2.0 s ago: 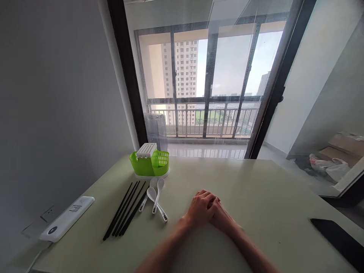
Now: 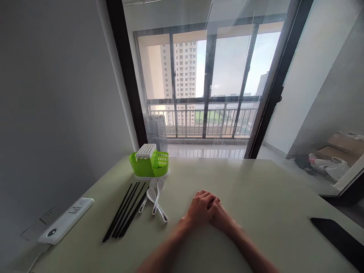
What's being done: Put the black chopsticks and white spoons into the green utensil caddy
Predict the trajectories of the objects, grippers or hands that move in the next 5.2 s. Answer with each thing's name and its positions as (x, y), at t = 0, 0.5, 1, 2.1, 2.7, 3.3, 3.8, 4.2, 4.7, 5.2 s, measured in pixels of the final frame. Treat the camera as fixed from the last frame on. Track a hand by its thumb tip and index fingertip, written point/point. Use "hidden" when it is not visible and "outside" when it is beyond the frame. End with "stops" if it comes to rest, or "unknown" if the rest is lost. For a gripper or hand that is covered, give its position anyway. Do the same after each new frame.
left hand: (216, 201)/(222, 202) (216, 201)/(222, 202) (216, 201)/(223, 202) (216, 202)/(223, 202) (215, 202)/(223, 202) (210, 203)/(213, 196) (132, 194)/(128, 191) (118, 211)/(114, 208) (121, 214)/(117, 211) (128, 216)/(122, 207)
right hand: (202, 210)/(194, 202) (203, 210)/(195, 203) (202, 210)/(195, 203) (202, 209)/(194, 201) (202, 209)/(195, 203) (200, 206)/(194, 204) (200, 203)/(196, 206) stops

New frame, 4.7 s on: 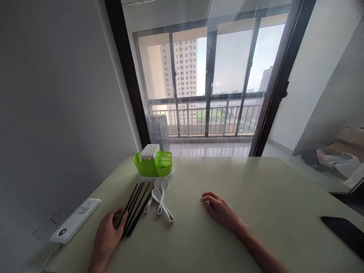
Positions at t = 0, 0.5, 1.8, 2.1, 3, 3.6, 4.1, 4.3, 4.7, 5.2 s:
bundle of black chopsticks: (133, 209) (133, 208) (130, 205) (129, 205) (128, 205) (129, 205) (132, 198) (135, 199) (132, 198) (199, 207)
left hand: (127, 215)/(123, 211) (134, 217)/(128, 208) (122, 216)/(117, 215) (122, 216)/(117, 215) (122, 216)/(116, 215) (124, 214)/(120, 211) (125, 211)/(127, 210) (124, 213)/(128, 210) (128, 212)/(128, 208) (190, 223)/(192, 217)
right hand: (205, 203)/(201, 206) (206, 203)/(202, 206) (206, 204)/(202, 206) (206, 204)/(203, 206) (206, 204)/(202, 206) (206, 204)/(202, 206) (206, 203)/(202, 206) (206, 203)/(202, 206) (206, 203)/(202, 205) (210, 200)/(206, 190)

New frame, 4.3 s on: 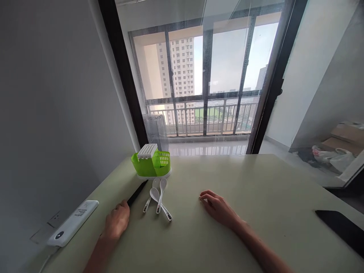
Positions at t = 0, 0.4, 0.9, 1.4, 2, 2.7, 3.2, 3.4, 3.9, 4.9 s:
bunch of white spoons: (158, 198) (158, 198) (158, 198) (158, 198) (158, 198) (159, 189) (162, 190) (163, 191) (212, 188) (226, 197)
bundle of black chopsticks: (133, 199) (129, 198) (197, 205) (203, 206) (201, 216) stops
left hand: (122, 213)/(126, 210) (126, 212)/(127, 208) (188, 221)/(190, 215) (193, 220)/(197, 208) (182, 201)/(175, 192) (158, 199)/(151, 190) (159, 196)/(156, 195) (158, 197)/(155, 198) (205, 195)/(201, 197) (222, 209)/(221, 201)
right hand: (204, 200)/(200, 203) (204, 200)/(200, 203) (207, 197)/(203, 188) (211, 197)/(206, 185) (213, 195)/(209, 184) (212, 195)/(208, 186) (213, 196)/(208, 186) (212, 195)/(207, 186) (216, 183)/(214, 174) (219, 181)/(217, 182)

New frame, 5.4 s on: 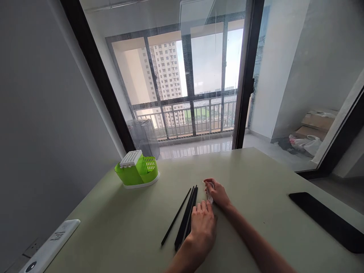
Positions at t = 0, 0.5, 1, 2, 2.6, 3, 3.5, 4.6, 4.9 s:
green utensil caddy: (137, 171) (137, 171) (139, 170) (186, 166) stops
bunch of white spoons: (209, 198) (209, 215) stops
left hand: (213, 217)/(209, 203) (161, 168)/(153, 161) (138, 161)/(134, 156) (186, 162)/(185, 153) (163, 189)/(166, 190) (168, 196)/(169, 198) (183, 210)/(176, 210) (176, 208)/(176, 204) (174, 201)/(172, 200)
right hand: (206, 182)/(204, 183) (203, 185)/(200, 185) (202, 187)/(198, 187) (205, 187)/(201, 185) (210, 183)/(206, 182) (218, 180)/(216, 179) (219, 182)/(218, 181) stops

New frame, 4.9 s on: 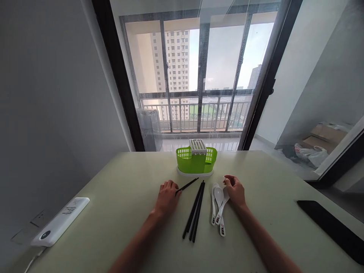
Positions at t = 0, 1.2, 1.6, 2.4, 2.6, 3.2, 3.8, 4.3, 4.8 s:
pair of black chopsticks: (180, 190) (183, 185) (192, 188) (196, 183) (189, 183) (187, 185) (184, 183) stops
left hand: (180, 191)/(179, 190) (180, 186)/(180, 186) (188, 191)/(187, 189) (189, 190)/(192, 190) (189, 189)/(193, 189) (190, 193)/(193, 190) (188, 193)/(191, 191) (189, 198)/(191, 197) (188, 198)/(190, 196)
right hand: (227, 179)/(225, 178) (217, 181)/(216, 180) (210, 185)/(204, 181) (205, 175)/(202, 180) (190, 171)/(194, 179) (188, 175)/(191, 182) (182, 175)/(188, 181) (182, 172)/(189, 178) (181, 163)/(186, 172)

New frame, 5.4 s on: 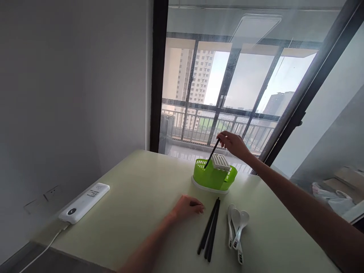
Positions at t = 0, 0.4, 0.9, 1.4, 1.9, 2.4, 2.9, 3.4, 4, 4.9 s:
pair of black chopsticks: (212, 153) (208, 161) (206, 160) (207, 159) (207, 158) stops
pair of black chopsticks: (208, 227) (208, 227) (208, 227) (208, 227) (208, 227) (208, 227) (205, 222) (195, 199) (202, 195) (192, 181)
left hand: (205, 208)/(205, 210) (206, 208)/(205, 210) (204, 208)/(205, 211) (204, 208)/(204, 211) (203, 208)/(204, 210) (203, 206)/(204, 211) (206, 225)/(201, 220) (195, 200)/(195, 199) (199, 198)/(199, 199) (195, 186)/(193, 197)
right hand: (219, 134)/(218, 141) (210, 147)/(211, 152) (206, 146)/(207, 151) (206, 145)/(207, 148) (206, 151)/(214, 144) (210, 154)/(216, 147) (248, 223)/(247, 220) (257, 245)/(255, 242) (255, 245)/(252, 242) (251, 244)/(247, 244)

